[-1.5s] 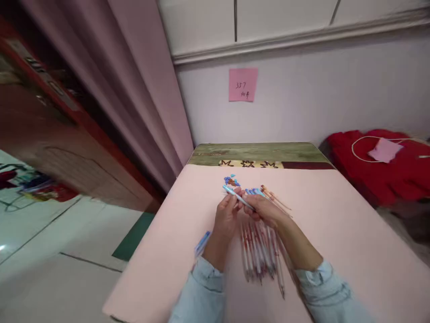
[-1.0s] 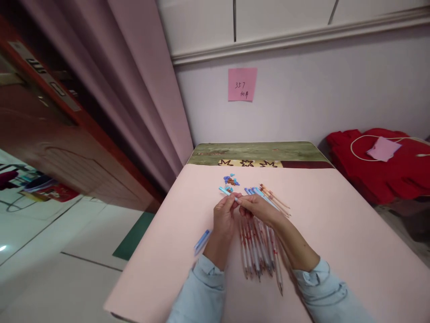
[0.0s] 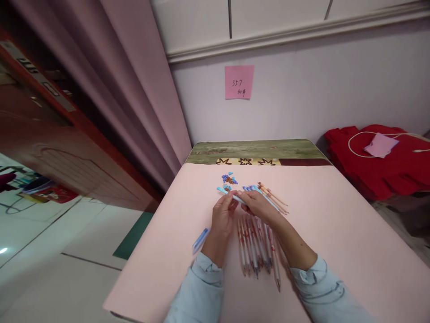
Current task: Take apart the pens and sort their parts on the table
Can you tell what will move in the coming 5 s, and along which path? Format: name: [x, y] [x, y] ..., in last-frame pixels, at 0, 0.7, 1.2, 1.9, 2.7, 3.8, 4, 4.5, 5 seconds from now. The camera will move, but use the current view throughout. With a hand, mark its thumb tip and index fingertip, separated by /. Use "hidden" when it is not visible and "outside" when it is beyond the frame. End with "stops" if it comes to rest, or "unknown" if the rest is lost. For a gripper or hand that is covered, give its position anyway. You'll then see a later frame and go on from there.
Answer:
pale blue pen barrel: [239, 199] [248, 199] [261, 191] [250, 193] [257, 187] hidden hidden [194, 270] [194, 270]
turquoise pen top: [222, 190] [220, 192] [217, 191] [222, 190] [232, 193] [180, 219] [196, 233] [193, 235] hidden
white pen refill: hidden [233, 197] [235, 196] [232, 195] [237, 195] [213, 253] stops
left hand: [234, 193]/[236, 193] [230, 193]/[231, 195] [225, 193]/[224, 195] [225, 196]/[225, 192] [229, 200]/[230, 197] [186, 221]/[185, 215] [199, 232]/[202, 230] [193, 230]/[197, 228] [186, 226]/[193, 224]
right hand: [236, 194]/[243, 208] [241, 200]/[242, 202] [257, 192]/[258, 191] [253, 196]/[248, 193] [252, 188]/[253, 191] [250, 200]/[250, 200] [240, 208]/[242, 204] [214, 207]/[217, 203] [218, 182]/[219, 180]

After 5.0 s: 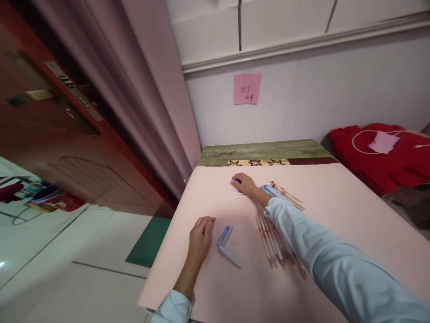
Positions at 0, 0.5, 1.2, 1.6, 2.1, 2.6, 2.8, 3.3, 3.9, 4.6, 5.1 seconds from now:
pale blue pen barrel: [230, 257] [230, 257] [227, 274] [227, 268] stops
turquoise pen top: hidden hidden hidden [214, 242] [216, 241] [219, 240] [220, 239] [214, 244] [205, 248] [221, 260] [214, 262]
bunch of small blue and orange pen caps: [237, 180] [228, 213] [225, 246] [226, 254] [250, 264] stops
blue pen barrel: hidden hidden hidden hidden hidden hidden [272, 200] [255, 213] [256, 223] [268, 214] [268, 213]
blue pen top: hidden hidden hidden hidden [264, 194] [264, 194] [265, 195] [240, 212] [236, 217] [251, 202] [252, 200]
pair of blue pen tops: [224, 237] [224, 237] [224, 251] [231, 256] stops
left hand: [211, 223]/[216, 221] [210, 225]/[215, 219] [234, 280]/[221, 232] [212, 211]/[211, 200] [224, 228]/[231, 221] [228, 231]/[232, 227] [216, 226]/[220, 221] [205, 225]/[209, 223] [244, 217]/[245, 213] [215, 248]/[220, 243] [206, 248]/[211, 245]
right hand: [233, 182]/[233, 180] [224, 212]/[222, 211] [229, 234]/[226, 224] [232, 242]/[228, 229] [287, 207]/[283, 204] [276, 202]/[275, 201] [277, 201]/[277, 201] [255, 213]/[254, 213] [253, 222]/[255, 227] [264, 211]/[262, 212] [265, 209]/[263, 211]

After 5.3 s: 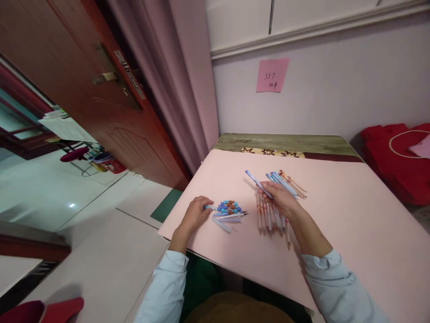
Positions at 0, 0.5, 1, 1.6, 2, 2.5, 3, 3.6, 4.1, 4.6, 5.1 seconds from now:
blue pen barrel: [263, 188] [264, 189] [255, 192] [246, 197] [244, 196] [249, 201] [245, 198] [242, 197] [242, 197] [242, 198] [253, 198]
blue pen top: [250, 174] [250, 174] [240, 179] [231, 186] [227, 188] [234, 183] [229, 186] [227, 185] [226, 186] stops
left hand: [211, 209]/[215, 204] [213, 197]/[215, 198] [229, 189]/[229, 188] [242, 189]/[244, 189] [238, 189]/[241, 191] [243, 187]/[226, 179] [240, 189]/[223, 180] [235, 187]/[221, 180] [234, 188]/[220, 182] [234, 189]/[221, 184] [230, 189]/[220, 181]
right hand: [261, 184]/[260, 187] [261, 185]/[260, 187] [253, 189]/[251, 191] [247, 193]/[245, 206] [241, 199]/[241, 201] [244, 193]/[244, 206] [241, 198]/[247, 202] [241, 197]/[243, 204] [240, 200]/[245, 201] [242, 201]/[246, 203] [250, 201]/[253, 199]

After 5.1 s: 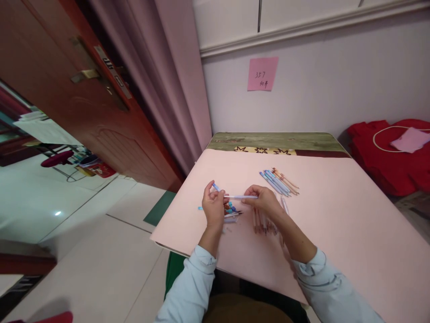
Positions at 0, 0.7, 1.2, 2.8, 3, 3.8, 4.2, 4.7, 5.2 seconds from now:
blue pen top: [216, 188] [216, 189] [226, 197] [223, 200] [223, 200] [223, 200] hidden hidden hidden
white pen refill: [230, 197] [228, 204] [229, 206] [229, 204] [229, 204] [229, 204] hidden hidden hidden
blue pen barrel: hidden hidden hidden hidden hidden [268, 182] [234, 204] [234, 201] [231, 200]
blue pen top: hidden hidden hidden hidden [263, 173] [259, 175] [219, 188] stops
left hand: [224, 190]/[213, 182] [218, 195]/[217, 181] [223, 198]/[228, 196] unknown
right hand: [244, 200]/[247, 199] [250, 202]/[251, 200] [253, 202]/[250, 199] [255, 187]/[255, 189] [276, 185]/[276, 186] [272, 183]/[273, 183] [232, 200]/[234, 206] [233, 196]/[233, 208] [230, 200]/[228, 209]

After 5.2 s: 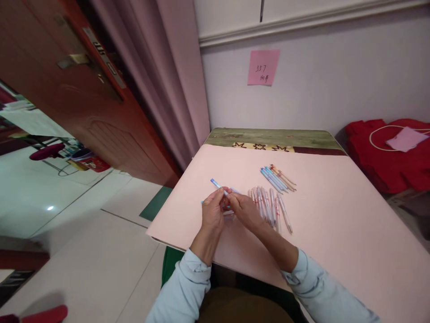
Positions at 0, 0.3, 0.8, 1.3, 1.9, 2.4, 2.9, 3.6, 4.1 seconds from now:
blue pen barrel: [229, 196] [228, 197] [232, 199] [235, 195] [230, 197] [231, 197] [238, 200] [252, 198] [235, 194]
blue pen top: [215, 183] [215, 184] [217, 186] [220, 184] [216, 186] [216, 187] [212, 188] [220, 191] [227, 195]
white pen refill: hidden hidden hidden hidden hidden hidden [224, 197] [230, 205] [227, 202]
left hand: [224, 188]/[228, 191] [225, 189]/[227, 194] [226, 189]/[228, 193] [229, 185]/[216, 177] [225, 186]/[213, 180] [224, 187]/[212, 182] [219, 187]/[209, 182] [224, 194]/[222, 185] [225, 197]/[229, 191]
right hand: [228, 196]/[226, 205] [228, 194]/[224, 206] [226, 202]/[232, 203] [233, 193]/[236, 205] [229, 196]/[232, 205] [231, 196]/[232, 206] [236, 202]/[239, 201] [254, 200]/[253, 199] [235, 196]/[237, 195]

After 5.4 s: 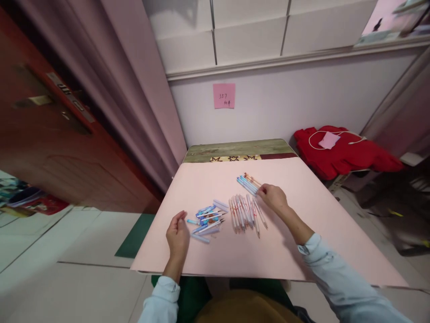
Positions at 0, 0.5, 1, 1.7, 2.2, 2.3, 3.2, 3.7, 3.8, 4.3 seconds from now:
blue pen barrel: [221, 204] [221, 204] [221, 204] [216, 205] [214, 206] [213, 208] [213, 213] stops
blue pen barrel: [220, 207] [220, 207] [220, 207] [212, 208] [209, 208] [209, 209] [210, 214] stops
left hand: [183, 219]/[184, 213] [182, 220]/[183, 214] [182, 220]/[184, 214] [204, 221]/[201, 210] [211, 227]/[202, 209] [211, 226]/[201, 208] [195, 217]/[199, 210] [188, 217]/[193, 209] [186, 217]/[192, 209] [182, 215]/[189, 210]
right hand: [261, 192]/[262, 195] [252, 190]/[252, 188] [250, 190]/[252, 189] [219, 204]/[221, 202] [215, 209]/[215, 204] [213, 210]/[213, 205] [217, 208]/[213, 208] [220, 202]/[218, 199] [230, 193]/[229, 192] [251, 191]/[252, 190]

